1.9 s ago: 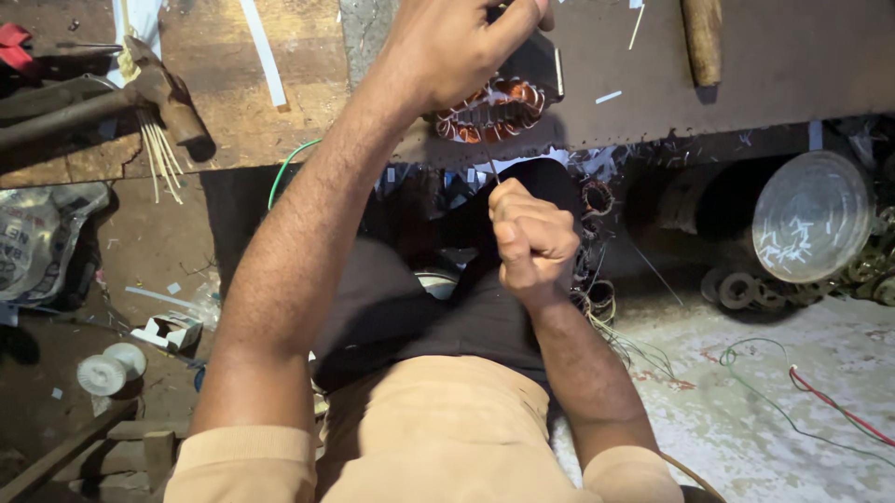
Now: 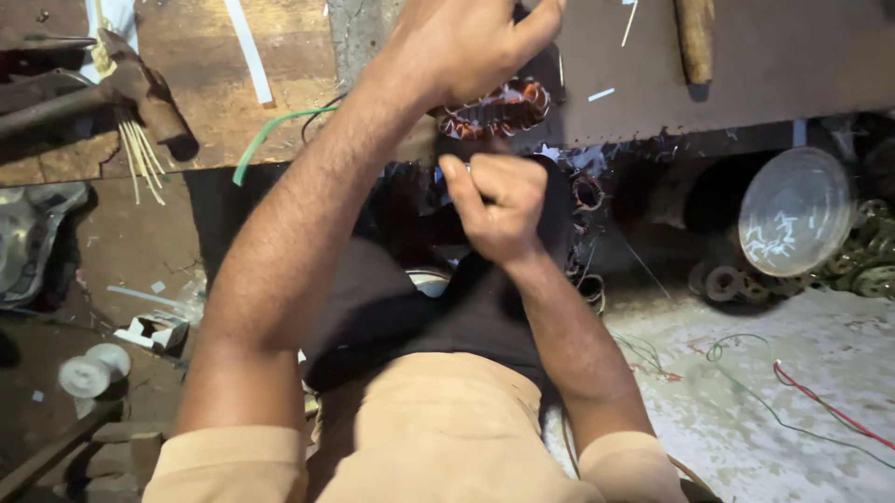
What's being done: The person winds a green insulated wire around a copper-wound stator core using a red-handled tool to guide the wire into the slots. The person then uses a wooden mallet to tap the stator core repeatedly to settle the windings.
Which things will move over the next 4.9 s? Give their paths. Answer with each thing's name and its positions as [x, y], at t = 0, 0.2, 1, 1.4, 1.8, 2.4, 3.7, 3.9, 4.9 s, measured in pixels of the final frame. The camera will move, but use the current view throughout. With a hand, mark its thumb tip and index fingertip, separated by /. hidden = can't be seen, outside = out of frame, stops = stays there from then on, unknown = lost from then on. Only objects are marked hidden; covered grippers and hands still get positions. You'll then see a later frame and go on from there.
copper-wound stator with lead wires: [496, 84] [495, 94] [497, 82] [505, 88] [516, 91] [517, 90] [541, 93] stops
thin metal-bladed hand tool: hidden [497, 203] [501, 179] [502, 167] [519, 184] [519, 179] [547, 189] [537, 185] [525, 152]
left hand: [552, 16]/[524, 5] [559, 17]/outside [579, 34]/outside [582, 30]/outside [600, 43]/[580, 3] [600, 50]/[584, 8] [620, 103]/[592, 31] [617, 102]/[589, 29] [613, 112]/[589, 41]
right hand: [449, 169]/[482, 209] [475, 232]/[506, 263] [449, 171]/[487, 211] [455, 197]/[488, 234] [515, 218]/[530, 251] [484, 211]/[520, 248] [552, 224]/[551, 256] [571, 213]/[555, 252] [484, 158]/[508, 200]

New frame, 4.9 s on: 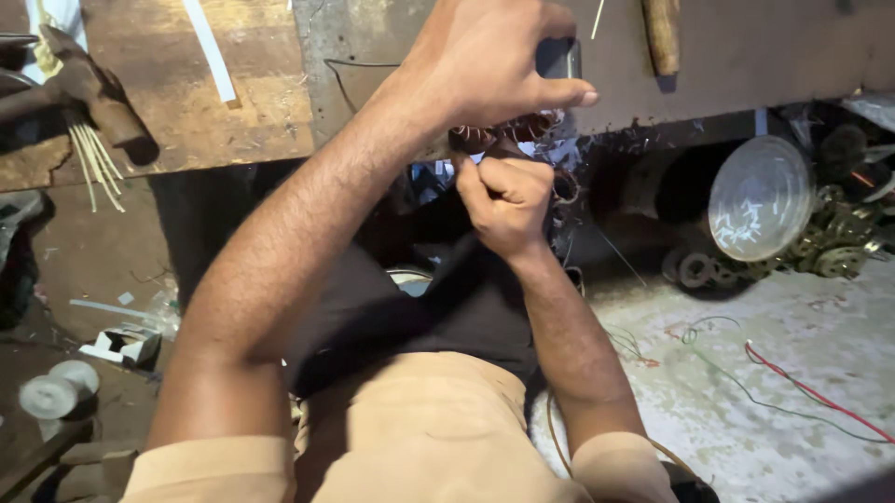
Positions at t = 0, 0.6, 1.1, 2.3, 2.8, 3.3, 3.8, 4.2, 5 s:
copper-wound stator with lead wires: [515, 84] [501, 102] [495, 99] [504, 101] [503, 99] [496, 97] [499, 101] [499, 98] [504, 89]
thin metal-bladed hand tool: [501, 147] [469, 167] [483, 194] [499, 198] [491, 193] [486, 171] [487, 205] [497, 195] [504, 189]
left hand: [585, 106]/[560, 36] [560, 99]/[544, 47] [535, 74]/[525, 34] [550, 83]/[537, 40] [551, 82]/[535, 42] [547, 79]/[528, 38] [548, 88]/[530, 50] [551, 93]/[531, 55] [564, 80]/[539, 41]
right hand: [460, 153]/[484, 195] [428, 199]/[459, 234] [494, 227]/[497, 261] [486, 234]/[500, 267] [499, 223]/[503, 263] [467, 180]/[485, 228] [477, 231]/[492, 270] [516, 224]/[511, 265] [453, 153]/[473, 197]

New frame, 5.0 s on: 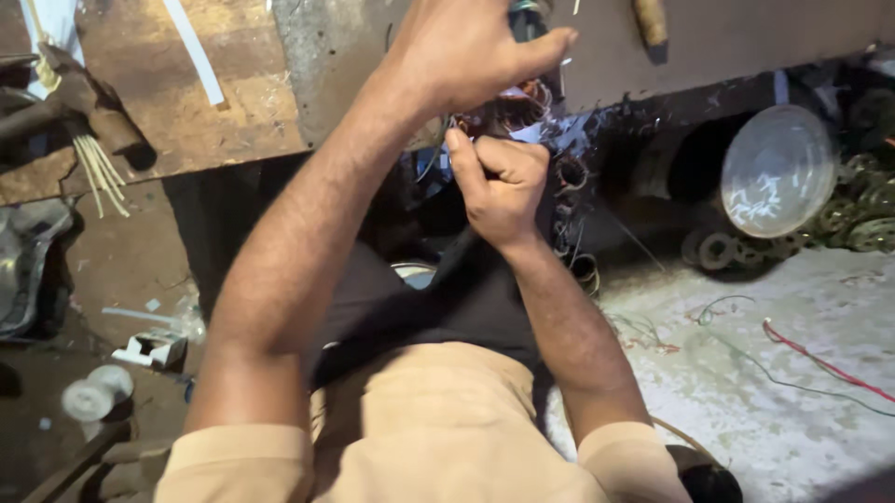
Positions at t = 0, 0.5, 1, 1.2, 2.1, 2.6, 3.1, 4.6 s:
copper-wound stator with lead wires: [501, 73] [508, 80] [512, 84] [508, 88] [497, 85] [488, 81] [480, 81] [490, 86]
thin metal-bladed hand tool: [507, 174] [511, 169] [508, 170] [500, 169] [478, 157] [491, 175] [487, 165] [498, 181]
left hand: [561, 58]/[534, 20] [573, 63]/[546, 20] [577, 74]/[548, 31] [576, 80]/[547, 29] [575, 83]/[529, 51] [569, 75]/[527, 37] [563, 73]/[522, 17] [562, 92]/[524, 58]
right hand: [453, 142]/[476, 185] [530, 204]/[530, 244] [478, 198]/[508, 238] [455, 202]/[497, 239] [448, 187]/[473, 224] [520, 207]/[514, 245] [462, 198]/[497, 231] [535, 202]/[525, 245]

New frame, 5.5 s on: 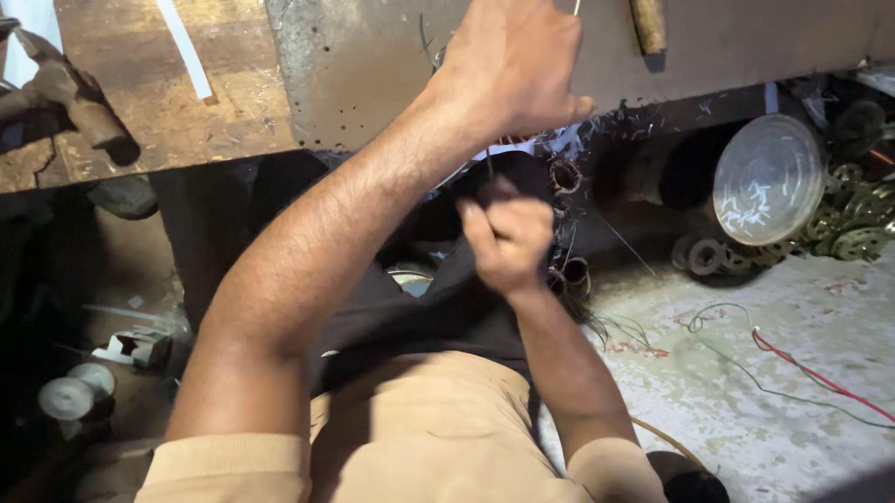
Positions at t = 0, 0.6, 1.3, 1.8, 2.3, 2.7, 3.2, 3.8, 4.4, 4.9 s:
copper-wound stator with lead wires: [503, 89] [510, 107] [473, 91] [465, 85] [472, 91] [472, 92] [478, 85] [487, 93] stops
thin metal-bladed hand tool: [492, 173] [500, 246] [475, 236] [471, 184] [463, 152] [472, 202] [481, 180] [473, 159] [491, 194] [491, 181]
left hand: [583, 108]/[528, 74] [528, 68]/[535, 51] [521, 84]/[498, 39] [490, 59]/[483, 31] [489, 72]/[488, 38] [498, 68]/[492, 38] [514, 67]/[504, 41] [516, 78]/[511, 48] [521, 77]/[508, 48] [529, 81]/[515, 49]
right hand: [466, 203]/[489, 240] [523, 296]/[523, 323] [461, 319]/[495, 327] [520, 206]/[509, 251] [452, 161]/[459, 208] [477, 225]/[480, 256] [524, 204]/[514, 249] [438, 180]/[468, 219] [477, 233]/[494, 263] [515, 208]/[509, 249]

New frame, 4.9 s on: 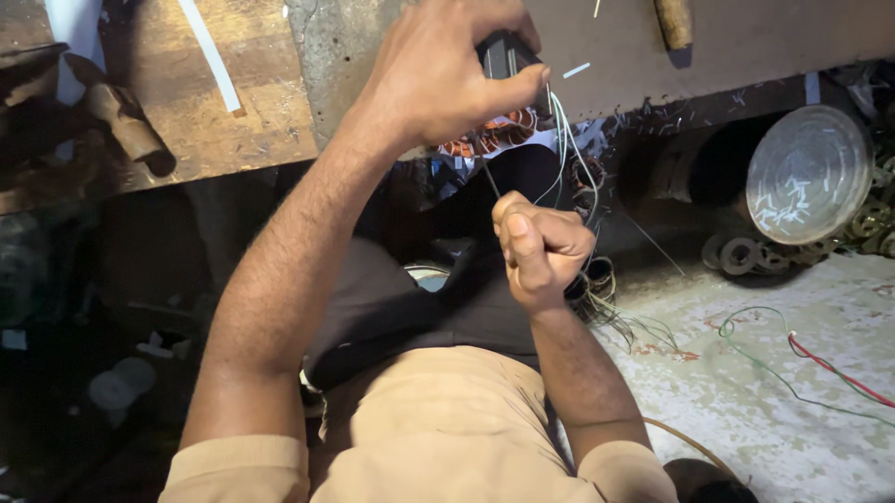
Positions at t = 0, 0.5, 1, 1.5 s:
thin metal-bladed hand tool: [495, 189] [489, 161] [507, 186] [504, 191]
left hand: [532, 82]/[518, 49] [542, 80]/[527, 51] [551, 88]/[531, 56] [554, 87]/[533, 57]
right hand: [519, 216]/[516, 258] [447, 171]/[475, 213] [511, 225]/[521, 261] [521, 219]/[516, 255]

